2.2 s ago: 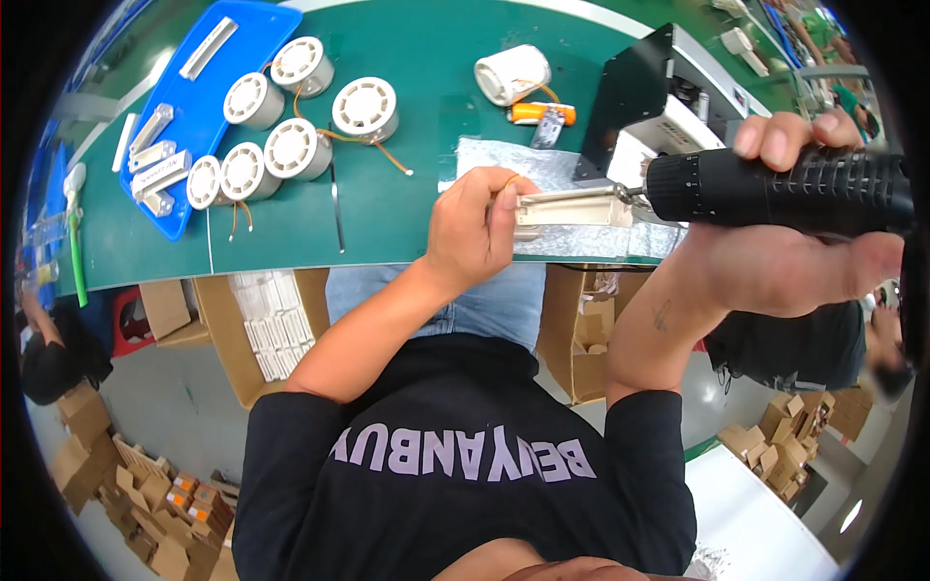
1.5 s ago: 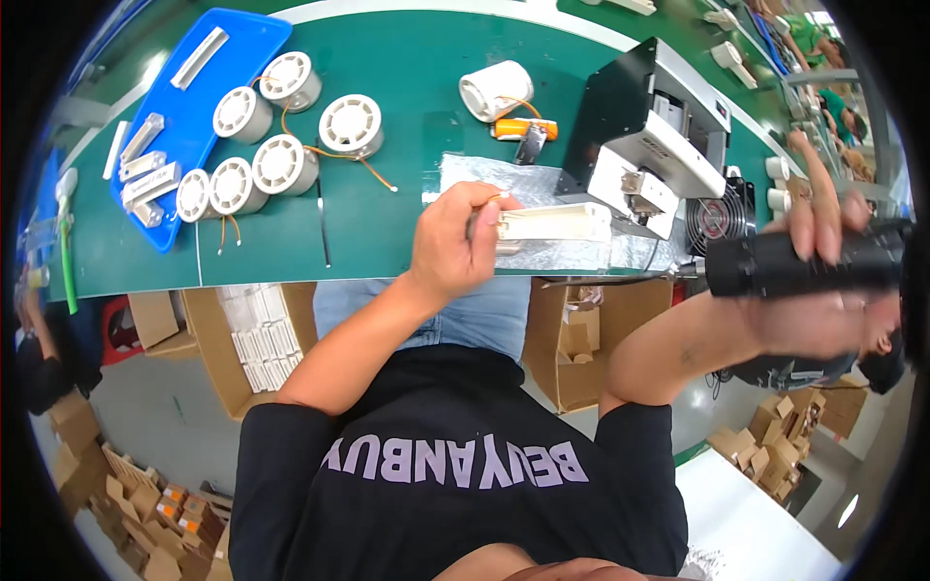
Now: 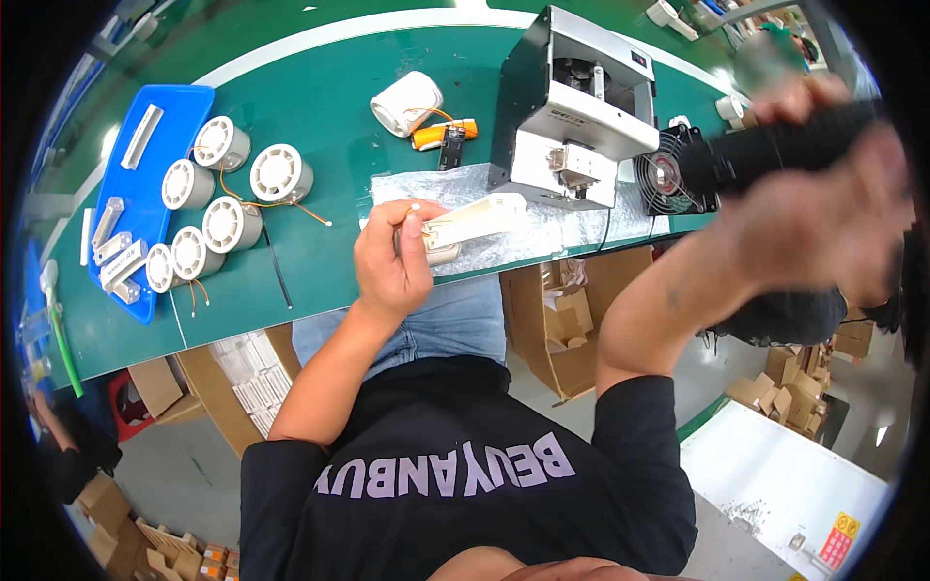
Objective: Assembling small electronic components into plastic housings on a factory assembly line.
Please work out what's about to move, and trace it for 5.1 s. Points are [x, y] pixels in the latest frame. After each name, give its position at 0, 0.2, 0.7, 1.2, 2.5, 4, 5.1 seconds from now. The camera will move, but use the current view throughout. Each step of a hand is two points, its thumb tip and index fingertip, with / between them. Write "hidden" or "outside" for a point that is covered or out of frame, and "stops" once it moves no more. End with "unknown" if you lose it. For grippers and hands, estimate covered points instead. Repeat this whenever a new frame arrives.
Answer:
black electric screwdriver: [770, 151] [727, 84] [692, 187] [665, 194] [731, 87] [658, 190] [782, 174]
white handheld fan assembly: [465, 225] [463, 226] [494, 233] [500, 236] [462, 222] [503, 237] outside
left hand: [416, 214]/[424, 207] [416, 216]/[421, 208] [436, 220]/[439, 216] [433, 222]/[437, 215] [415, 216]/[419, 213] [436, 219]/[437, 215] outside

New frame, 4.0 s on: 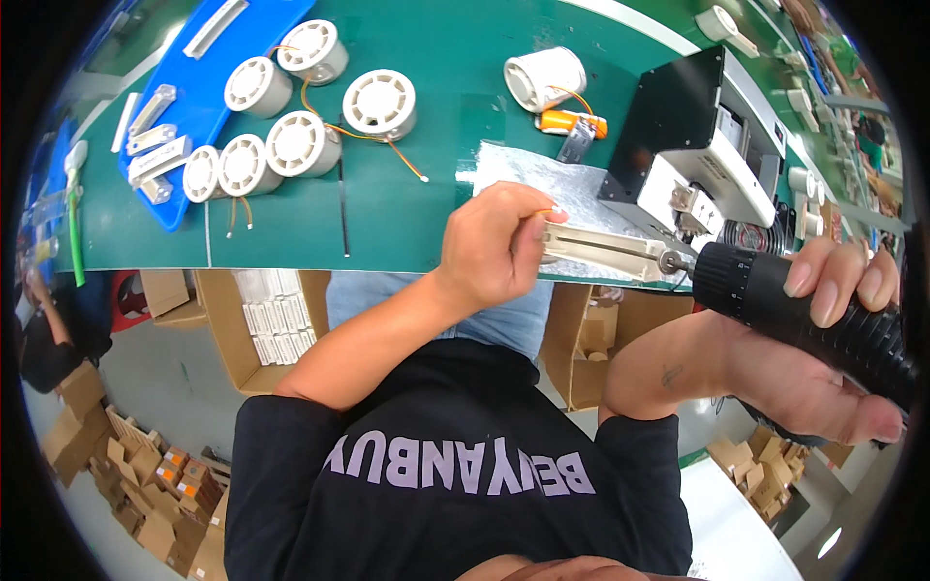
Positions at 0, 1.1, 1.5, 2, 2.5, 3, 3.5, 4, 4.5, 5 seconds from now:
black electric screwdriver: [799, 308] [864, 313] [861, 223] [878, 199] stops
white handheld fan assembly: [593, 250] outside stops
white round fan head: hidden outside outside [107, 93] [157, 232] [328, 241] [424, 235] [480, 244] [486, 221] [493, 231]
white plastic handle housing: [215, 26] [215, 26] [215, 26] [204, 38] [234, 89] [569, 187] [572, 206] [568, 251] [567, 205] [519, 210]
left hand: [547, 214]/[552, 211] outside unknown
right hand: [876, 451]/[899, 285] [885, 374]/[869, 269] unknown

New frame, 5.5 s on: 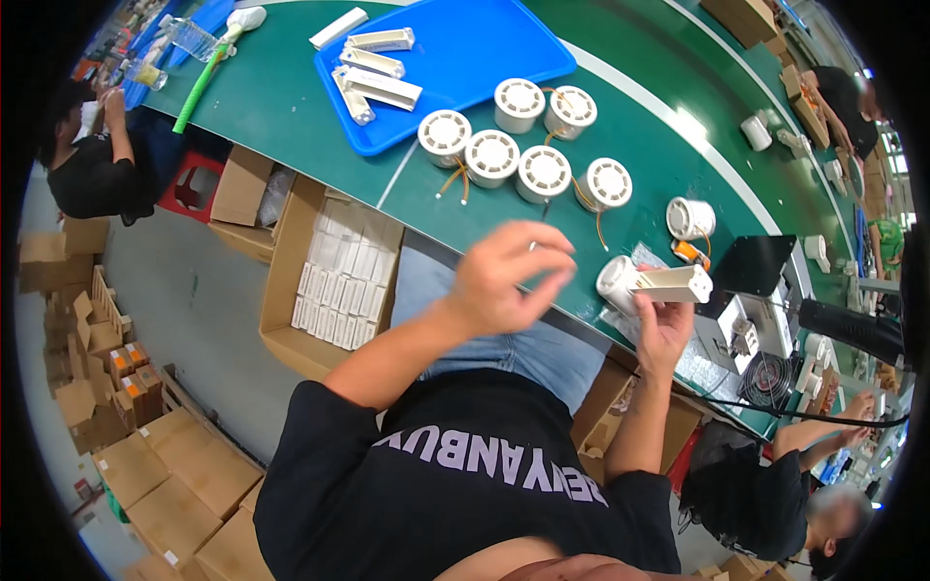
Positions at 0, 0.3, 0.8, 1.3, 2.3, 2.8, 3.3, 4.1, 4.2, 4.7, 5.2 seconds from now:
white round fan head: [619, 283] [631, 255] [652, 236] stops
white plastic handle housing: [673, 283] [683, 226] [666, 189] stops
white plastic handle housing: [384, 89] [386, 84] [580, 302] [655, 348] [655, 315] [640, 308] [626, 293] [648, 191] stops
white round fan head: [543, 173] [543, 173] [543, 173] [542, 230] [585, 293] [587, 295] [585, 286] [601, 222] stops
white plastic handle housing: [372, 62] [372, 62] [372, 62] [372, 62] [372, 62] [372, 62] [372, 62] [478, 99] [571, 249] [629, 307] [695, 329]
white round fan head: [604, 184] [604, 184] [604, 184] [604, 184] [604, 184] [604, 184] [604, 184] [604, 184] [604, 184] [604, 141] [574, 255]
left hand: [554, 266]/[565, 255] [386, 94]/[398, 76] [560, 306]/[585, 293] [545, 260]/[559, 195] [580, 318]/[614, 268] [597, 333]/[616, 281] [602, 309]/[610, 267] [470, 126]/[475, 89] [547, 239]/[565, 194] [579, 159]/[627, 137] [561, 286]/[589, 220]
right hand: [639, 295]/[665, 270] [654, 254]/[683, 230] [609, 280]/[575, 254] [661, 335]/[679, 302] [614, 321]/[624, 299] [603, 322]/[612, 298] [593, 304]/[609, 277] [598, 273]/[629, 247] [554, 276]/[600, 235] [600, 310]/[638, 291] [660, 344]/[708, 315]

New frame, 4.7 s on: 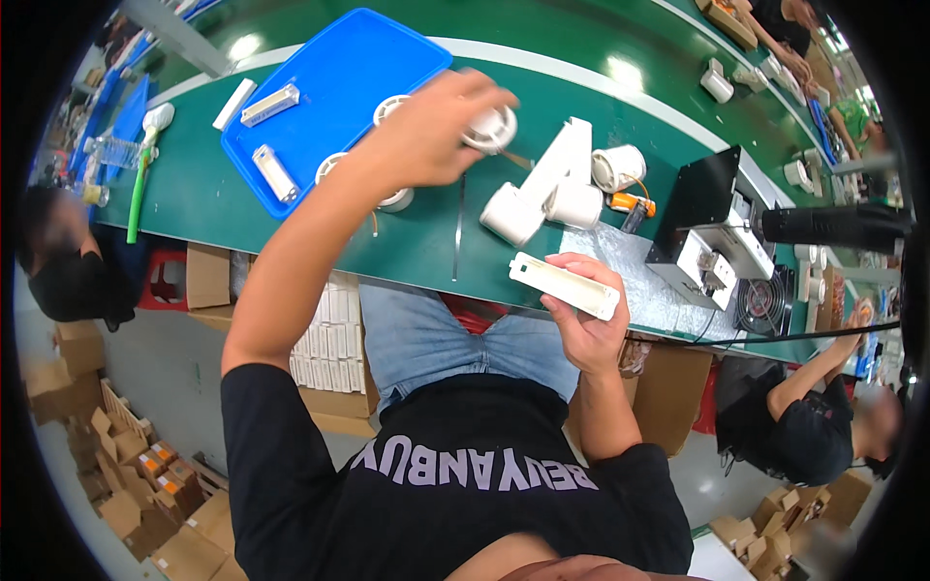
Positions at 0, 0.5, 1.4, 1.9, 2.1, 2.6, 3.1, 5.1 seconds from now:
white plastic handle housing: [564, 286] [628, 293] [569, 300] [571, 296] [568, 297] [559, 296] [551, 296] [499, 164]
white round fan head: [490, 128] [484, 255] [517, 287] [516, 284] [517, 286] [511, 281] [505, 285] [450, 205]
white plastic handle housing: [275, 173] [275, 173] [275, 173] [275, 173] [275, 173] [275, 173] [275, 173] [582, 296]
white round fan head: [395, 198] [395, 198] [395, 198] [395, 198] [395, 198] [395, 198] [395, 198] [368, 186]
left hand: [474, 154]/[511, 114] [487, 288]/[487, 216] [533, 317]/[533, 236] [530, 316]/[539, 241] [532, 319]/[536, 241] [541, 310]/[524, 233] [541, 309]/[520, 239] [386, 220]/[379, 157]
right hand: [540, 297]/[572, 265] [600, 318]/[645, 270] [548, 313]/[566, 276] [544, 308]/[567, 272] [543, 309]/[566, 274] [532, 306]/[549, 269] [517, 309]/[534, 267] [549, 303]/[577, 275]

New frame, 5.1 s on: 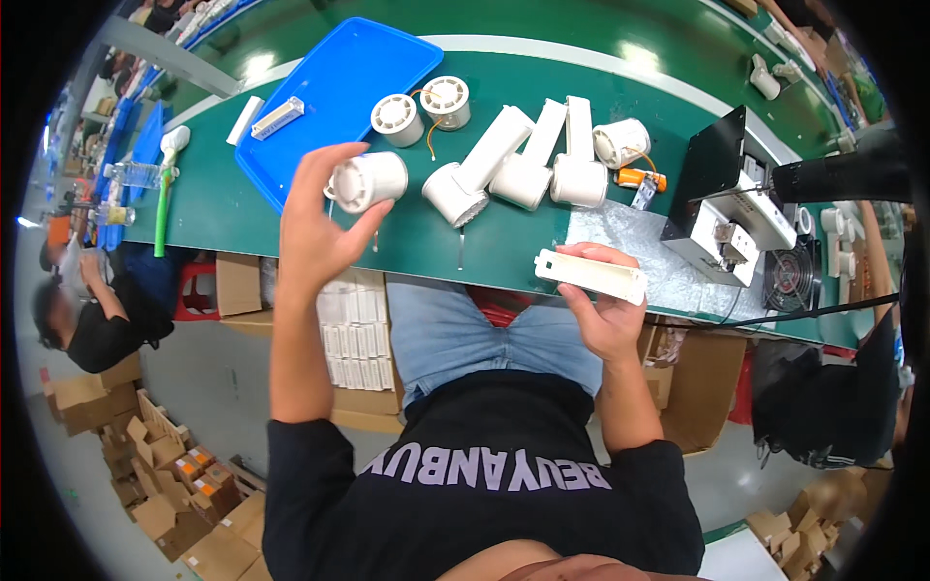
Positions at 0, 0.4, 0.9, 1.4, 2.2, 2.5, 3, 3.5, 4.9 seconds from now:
white plastic handle housing: [590, 276] [604, 327] [610, 343] [605, 309] [586, 301] [573, 297] [575, 294] [564, 306] [391, 110]
white round fan head: [368, 182] [497, 242] [521, 236] [550, 266] [551, 277] [542, 266] [533, 261] [529, 276] hidden
white round fan head: [342, 180] [342, 180] [342, 180] [342, 180] [342, 180] [342, 180] [342, 180] [342, 180] [324, 270]
left hand: [388, 213]/[373, 152] [488, 251]/[487, 206] [526, 252]/[522, 203] [561, 313]/[559, 226] [553, 299]/[551, 215] [560, 290]/[544, 217] [564, 286]/[525, 228] [544, 285]/[519, 239] [329, 272]/[331, 231]
right hand: [558, 286]/[584, 255] [564, 327]/[609, 298] [570, 331]/[616, 316] [575, 310]/[603, 276] [552, 307]/[570, 270] [553, 298]/[561, 264] [539, 298]/[559, 254] [523, 318]/[536, 270] [295, 137]/[288, 112]

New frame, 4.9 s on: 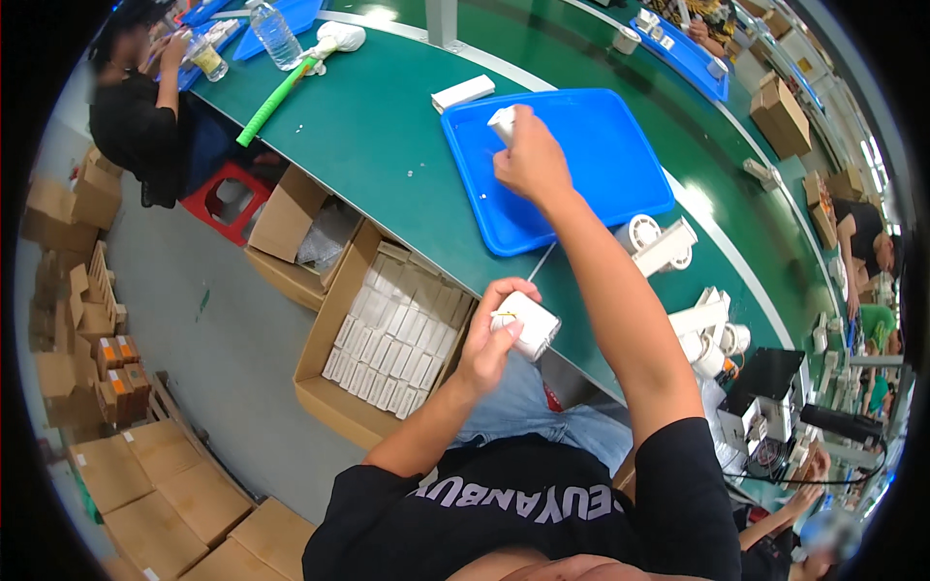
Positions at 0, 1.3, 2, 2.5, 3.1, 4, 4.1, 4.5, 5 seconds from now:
white round fan head: [525, 325] [635, 398] [614, 383] [573, 305] [586, 266] [609, 299] stops
white plastic handle housing: [504, 125] [702, 421] [661, 399] [625, 297] hidden hidden hidden [611, 230] [611, 230]
white plastic handle housing: [462, 93] [462, 93] [462, 93] [462, 93] [414, 76] [686, 422] [679, 414] [698, 433] [739, 480]
white round fan head: [679, 257] [679, 257] [679, 257] [679, 257] [679, 257] [642, 236] [638, 234] [721, 323] [677, 441]
left hand: [524, 328]/[532, 285] [646, 408]/[658, 376] [630, 398]/[636, 358] [587, 321]/[593, 263] [421, 93]/[405, 91] [638, 233]/[663, 237] [633, 233]/[656, 233] [724, 348]/[749, 306] [672, 455]/[702, 434]
right hand: [511, 152]/[520, 123] [680, 427]/[716, 409] [644, 407]/[674, 379] [609, 311]/[663, 259] [589, 284]/[602, 260] [665, 419]/[711, 403] [661, 415]/[699, 397] [682, 434]/[706, 421] [726, 487]/[760, 465]

